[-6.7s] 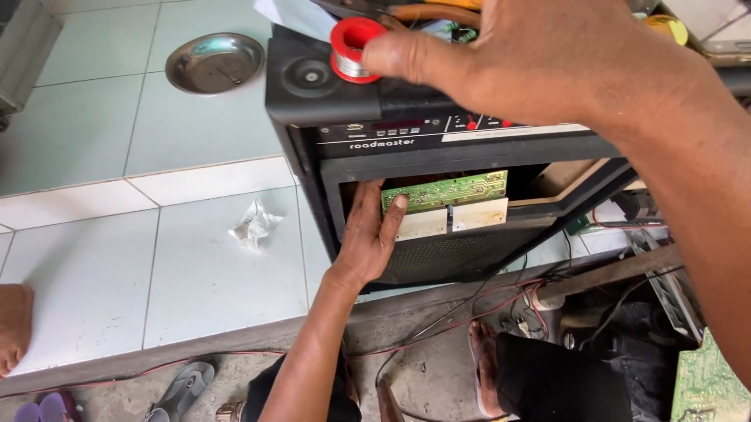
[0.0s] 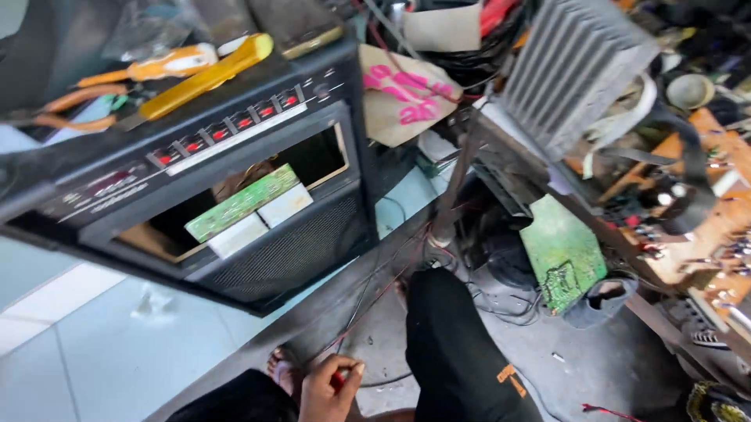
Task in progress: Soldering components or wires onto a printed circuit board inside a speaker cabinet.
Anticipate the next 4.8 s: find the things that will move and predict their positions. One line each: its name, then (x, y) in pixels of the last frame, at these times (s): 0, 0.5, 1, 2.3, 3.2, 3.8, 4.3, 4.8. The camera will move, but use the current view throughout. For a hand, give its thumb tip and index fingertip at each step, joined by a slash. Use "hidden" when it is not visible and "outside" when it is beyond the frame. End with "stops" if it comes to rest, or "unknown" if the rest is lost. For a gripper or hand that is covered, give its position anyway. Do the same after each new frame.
red spool of solder wire: (340, 377) (282, 362) (190, 314) (197, 269) stops
soldering iron: hidden hidden (470, 280) (278, 208) stops
left hand: (359, 366)/(357, 368) (302, 343)/(306, 348) (211, 286)/(209, 295) (206, 246)/(203, 256) stops

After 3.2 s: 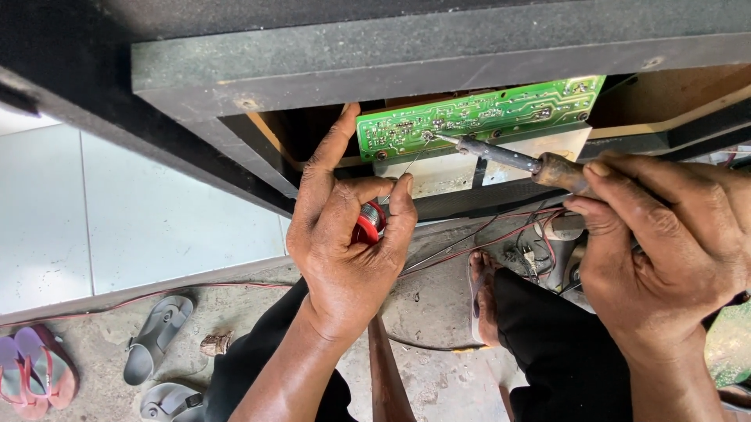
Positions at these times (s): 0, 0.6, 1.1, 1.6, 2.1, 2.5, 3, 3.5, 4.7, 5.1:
red spool of solder wire: (368, 223) (369, 221) (368, 218) (369, 219) (369, 219) (369, 220) (370, 216) (369, 214) (358, 201) (354, 203)
left hand: (402, 180)/(387, 205) (404, 180)/(387, 203) (404, 177)/(388, 200) (403, 175)/(391, 195) (405, 178)/(392, 196) (406, 178)/(391, 199) (403, 173)/(394, 191) (405, 169)/(395, 190) (393, 161)/(384, 176) (391, 167)/(377, 174)
right hand: (577, 174)/(586, 176) (573, 180)/(581, 176) (573, 178)/(579, 178) (567, 176)/(580, 177) (566, 176)/(579, 176) (574, 173)/(589, 175) (567, 176)/(581, 175) stops

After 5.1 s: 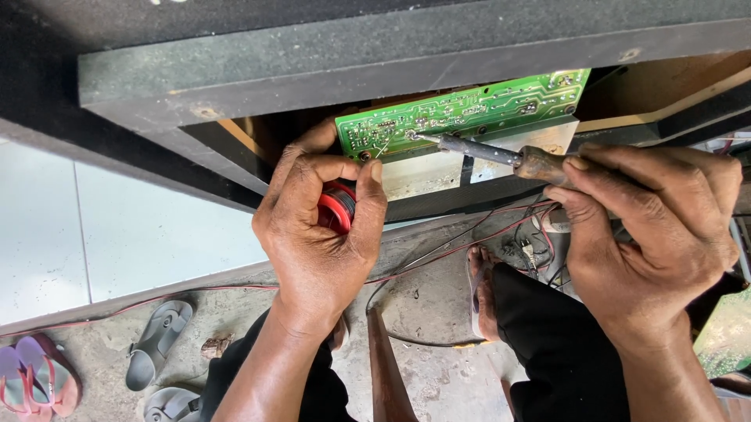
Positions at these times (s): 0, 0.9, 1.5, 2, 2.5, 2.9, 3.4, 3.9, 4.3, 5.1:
soldering iron: (530, 163) (530, 163) (535, 161) (531, 162) (564, 166) (532, 206) (507, 217) (502, 213) (512, 216) (500, 218)
left hand: (373, 168)/(359, 176) (374, 170)/(359, 177) (373, 170)/(360, 179) (374, 170)/(361, 179) (377, 171)/(364, 180) (385, 172)/(375, 180) stops
right hand: (551, 175)/(567, 172) (549, 172)/(567, 172) (554, 171)/(572, 172) (550, 172)/(567, 172) (577, 179)/(610, 177) (540, 235)/(568, 226) (516, 244)/(535, 234) (514, 238)/(531, 228) (522, 238)/(542, 235) (515, 241)/(531, 231)

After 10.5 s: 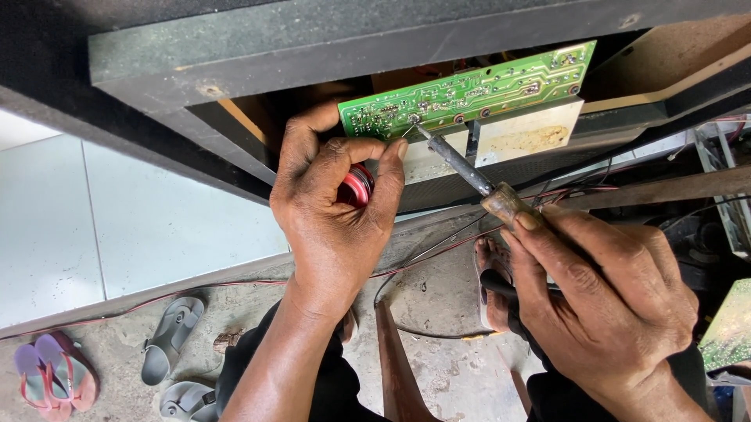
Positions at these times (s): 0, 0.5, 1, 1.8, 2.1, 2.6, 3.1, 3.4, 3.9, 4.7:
soldering iron: (502, 202) (503, 199) (522, 203) (505, 201) (505, 202) (536, 201) (515, 204) (510, 207) (516, 204) (614, 118)
left hand: (397, 143)/(386, 152) (386, 146)/(376, 156) (386, 147)/(377, 159) (384, 152)/(373, 162) (385, 152)/(371, 162) (380, 150)/(369, 160) (383, 152)/(373, 159) (382, 153)/(372, 162) (388, 153)/(373, 158) (380, 159)/(376, 161)
right hand: (511, 220)/(519, 221) (515, 222)/(519, 220) (536, 222)/(546, 221) (520, 221)/(525, 220) (520, 219)/(525, 217) (541, 224)/(562, 224) (530, 221)/(543, 220) (525, 226)/(534, 223) (525, 229)/(548, 219) (633, 160)/(651, 103)

